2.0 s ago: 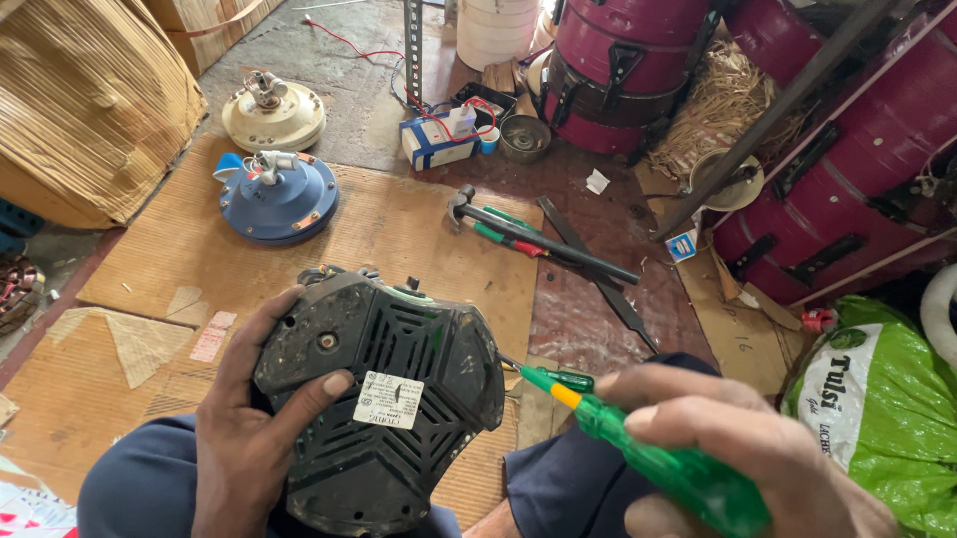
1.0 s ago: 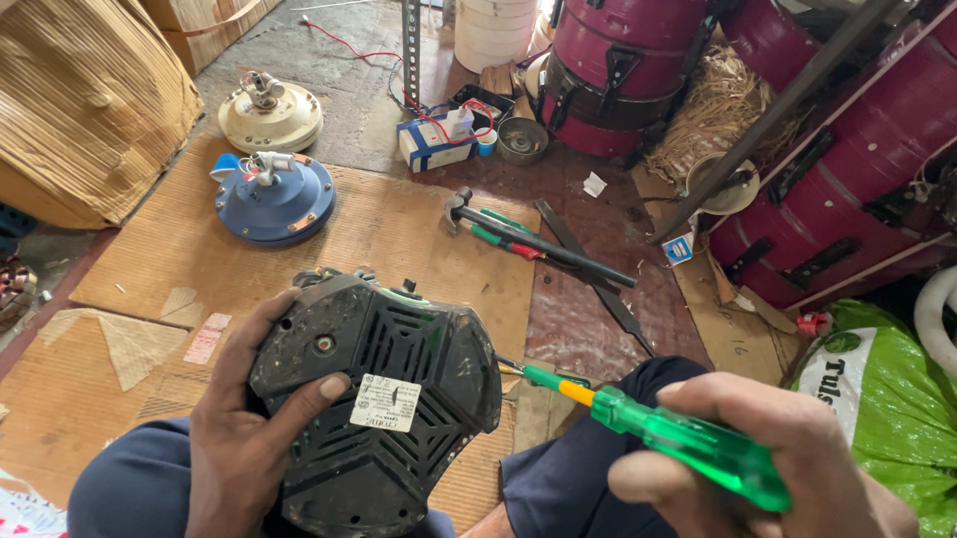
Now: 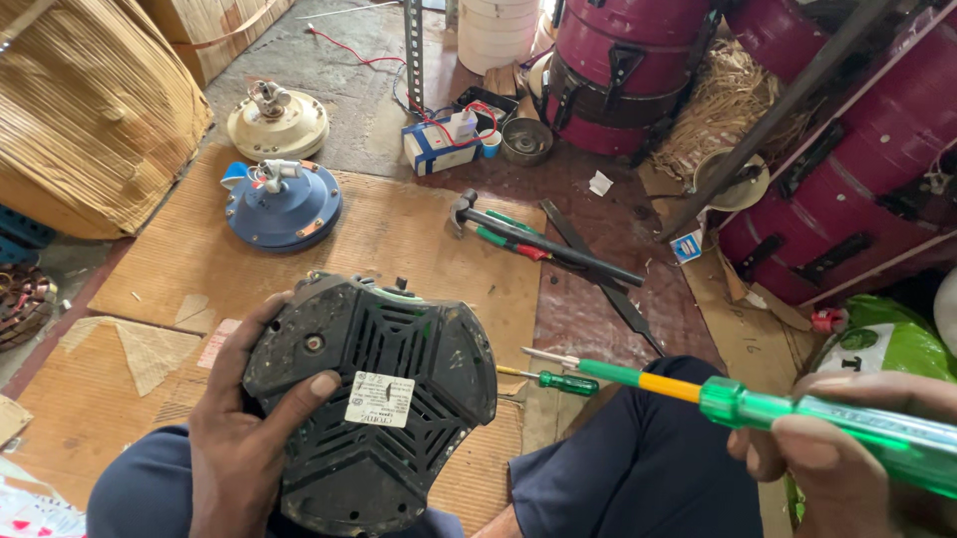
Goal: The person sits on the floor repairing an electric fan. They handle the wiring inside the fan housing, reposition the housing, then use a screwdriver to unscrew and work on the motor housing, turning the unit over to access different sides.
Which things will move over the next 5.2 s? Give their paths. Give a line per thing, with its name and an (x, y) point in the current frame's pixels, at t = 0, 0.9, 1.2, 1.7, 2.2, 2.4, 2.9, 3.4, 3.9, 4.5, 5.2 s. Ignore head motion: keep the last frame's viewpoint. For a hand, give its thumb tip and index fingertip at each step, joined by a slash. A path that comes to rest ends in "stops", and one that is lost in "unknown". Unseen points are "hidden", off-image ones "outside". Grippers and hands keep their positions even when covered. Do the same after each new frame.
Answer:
black and pale green motor housing: (369, 403) (380, 405) (421, 397) (446, 401) (432, 397) (431, 397) (436, 403) (420, 413) (422, 402) (425, 411) (427, 412)
green screwdriver with green and yellow shaft: (733, 403) (510, 346) stops
small screw: hidden hidden hidden (567, 296) (524, 311) (472, 321) (408, 327) hidden hidden (381, 332) hidden
left hand: (330, 382)/(281, 306) (344, 387)/(295, 301) (387, 396)/(332, 306) (440, 407)/(376, 306) (410, 401)/(360, 305) (408, 402)/(357, 305) (424, 402)/(372, 306) (432, 400)/(374, 303) (421, 401)/(369, 305) stops
right hand: (722, 399)/(756, 370) (508, 297)/(496, 282) (517, 293)/(514, 285) (584, 305)/(574, 292) (548, 316)/(534, 305) (492, 322)/(479, 310) (427, 328)/(423, 318) (376, 237)/(372, 224) (406, 234)/(405, 223) (399, 338)/(389, 319) (397, 332)/(394, 317)

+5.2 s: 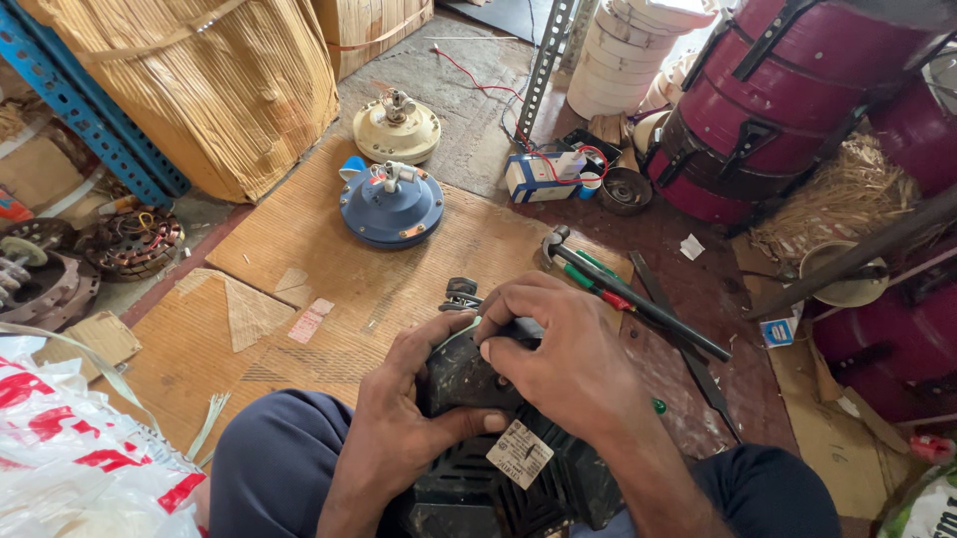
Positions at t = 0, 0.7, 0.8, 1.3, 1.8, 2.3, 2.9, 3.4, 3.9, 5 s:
black and pale green motor housing: (505, 436) (511, 431) (511, 429) (510, 429) (535, 436) (538, 444) (538, 447) stops
green screwdriver with yellow and steel shaft: (646, 443) (646, 443) (646, 443) (671, 431) (792, 486) hidden hidden hidden hidden (647, 522)
left hand: (502, 425)/(465, 317) (497, 422)/(466, 318) (494, 420)/(463, 317) (494, 416)/(462, 313) (525, 435)/(488, 327) (540, 448)/(498, 334) (540, 449)/(498, 335) (540, 451)/(499, 334) (525, 442)/(488, 331) (524, 443)/(484, 330)
right hand: (494, 351)/(492, 335) (654, 371)/(648, 352) (636, 414)/(632, 393) (668, 433)/(669, 414) (814, 472)/(845, 432) (744, 500)/(787, 459) (695, 521)/(737, 490) (689, 517)/(724, 477) (674, 525)/(708, 472) outside/(672, 495)

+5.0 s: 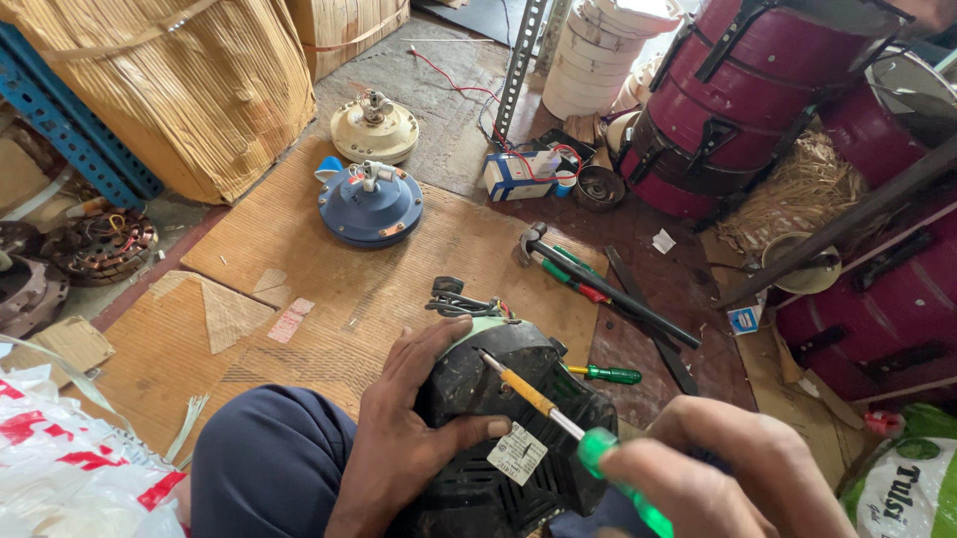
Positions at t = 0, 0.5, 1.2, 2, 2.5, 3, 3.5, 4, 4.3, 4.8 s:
black and pale green motor housing: (511, 430) (513, 433) (507, 397) (503, 367) (509, 399) (513, 402) (515, 409) stops
green screwdriver with yellow and steel shaft: (592, 445) (598, 447) (578, 436) (588, 420) (594, 410) (593, 415) (592, 415) (588, 419) (597, 410) (595, 404)
left hand: (505, 430)/(465, 322) (506, 433)/(467, 326) (491, 433)/(451, 335) (459, 361)/(467, 322) (512, 428)/(471, 325) stops
right hand: (644, 513)/(646, 471) (649, 511)/(646, 465) (601, 457)/(613, 427) unknown

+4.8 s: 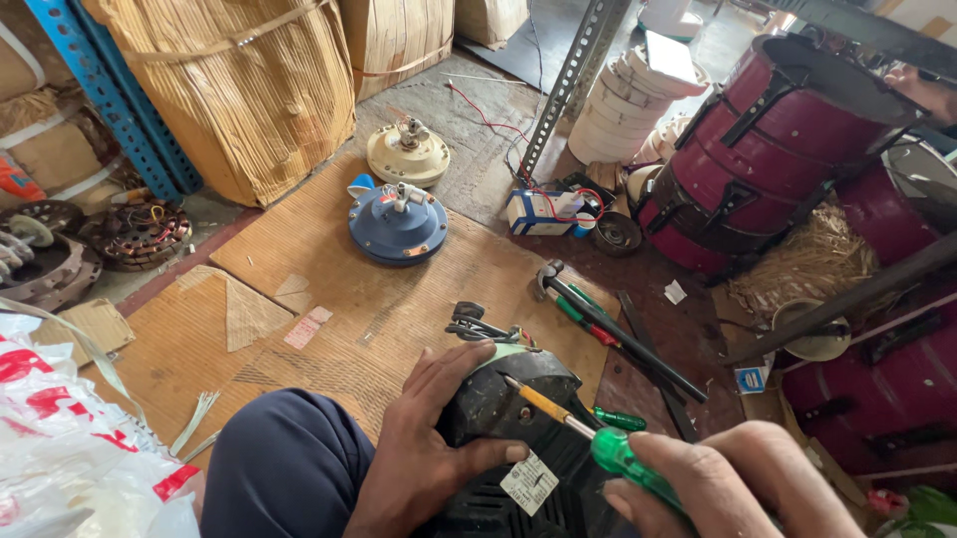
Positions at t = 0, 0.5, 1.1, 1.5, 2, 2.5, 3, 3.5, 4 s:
black and pale green motor housing: (525, 448) (525, 452) (527, 451) (528, 452) (512, 448) (470, 439) (432, 430) (438, 425) (463, 448)
green screwdriver with yellow and steel shaft: (604, 444) (606, 444) (603, 441) (602, 437) (591, 434) (675, 427) (559, 433) (566, 391) (572, 368)
left hand: (523, 459)/(487, 350) (524, 460)/(489, 351) (524, 456)/(486, 347) (523, 455)/(488, 349) (509, 448)/(474, 342) (445, 409)/(412, 322) (409, 407)/(365, 328) (401, 455)/(355, 368) (455, 419)/(436, 329)
right hand: (625, 484)/(647, 440) (623, 484)/(651, 437) (627, 486)/(644, 434) (624, 484)/(641, 428) (624, 482)/(627, 432) (682, 454)/(672, 453) (554, 460)/(542, 440) (563, 413)/(545, 395) (550, 401)/(538, 375)

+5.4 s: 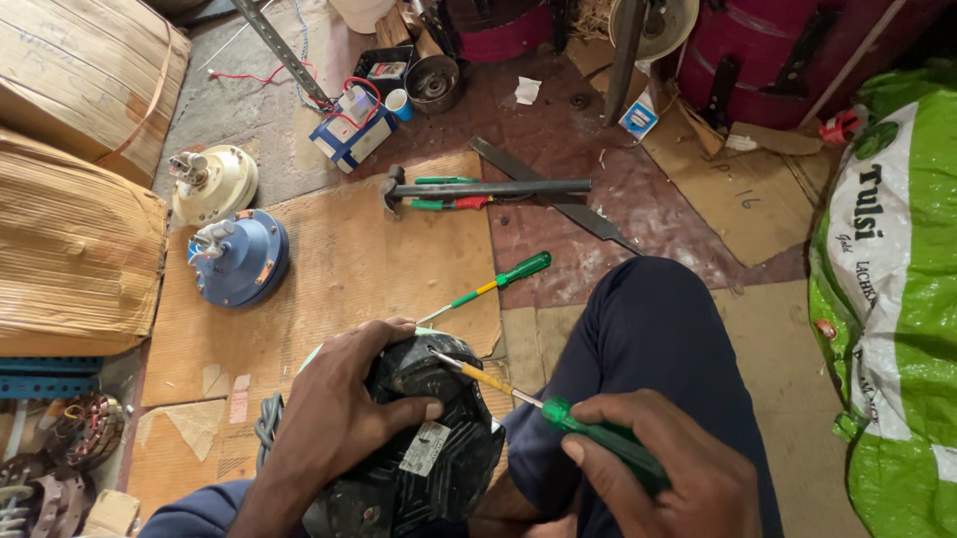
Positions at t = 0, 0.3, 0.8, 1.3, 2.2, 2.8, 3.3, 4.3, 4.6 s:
green screwdriver with yellow and steel shaft: (550, 409) (521, 411) (509, 434) (517, 429) (500, 411) (497, 400) (502, 379) (511, 385) (515, 381)
right hand: (579, 440)/(589, 418) (532, 477)/(542, 428) (531, 498)/(519, 460) (537, 474)/(535, 449) (541, 511)/(522, 430) (524, 488)/(516, 432) (527, 438)/(527, 394) (531, 448)/(546, 379) (529, 393)/(543, 377)

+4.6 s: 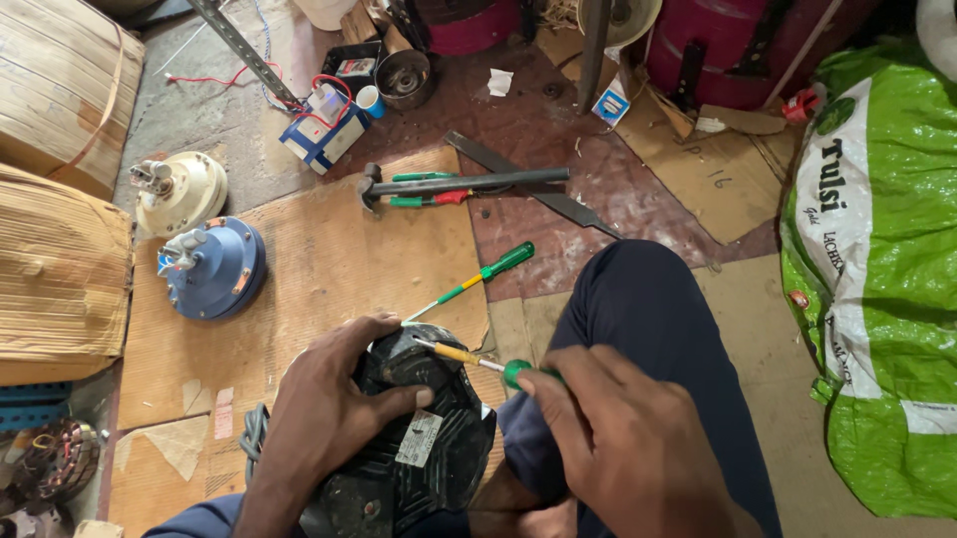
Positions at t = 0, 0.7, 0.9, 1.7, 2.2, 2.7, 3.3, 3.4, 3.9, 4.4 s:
black and pale green motor housing: (399, 429) (399, 436) (398, 436) (401, 436) (401, 436) (402, 435) (413, 425) (412, 424) (438, 377) (470, 372)
green screwdriver with yellow and steel shaft: (510, 371) (520, 369) (524, 365) (526, 365) (524, 362) (519, 360) (571, 337) (612, 312) (592, 219) (564, 303)
left hand: (426, 396)/(396, 319) (436, 397)/(403, 322) (437, 397)/(403, 324) (440, 397)/(405, 319) (441, 396)/(406, 318) (441, 396)/(407, 318) (470, 386)/(433, 321) (482, 379)/(442, 309) (520, 343)/(484, 284) (492, 313)/(457, 270)
right hand: (525, 382)/(537, 364) (557, 404)/(560, 366) (556, 370)/(563, 354) (556, 370)/(566, 349) (551, 363)/(562, 342) (547, 373)/(552, 340) (600, 351)/(602, 316) (616, 323)/(618, 291) (587, 223)/(594, 203) (539, 313)/(525, 319)

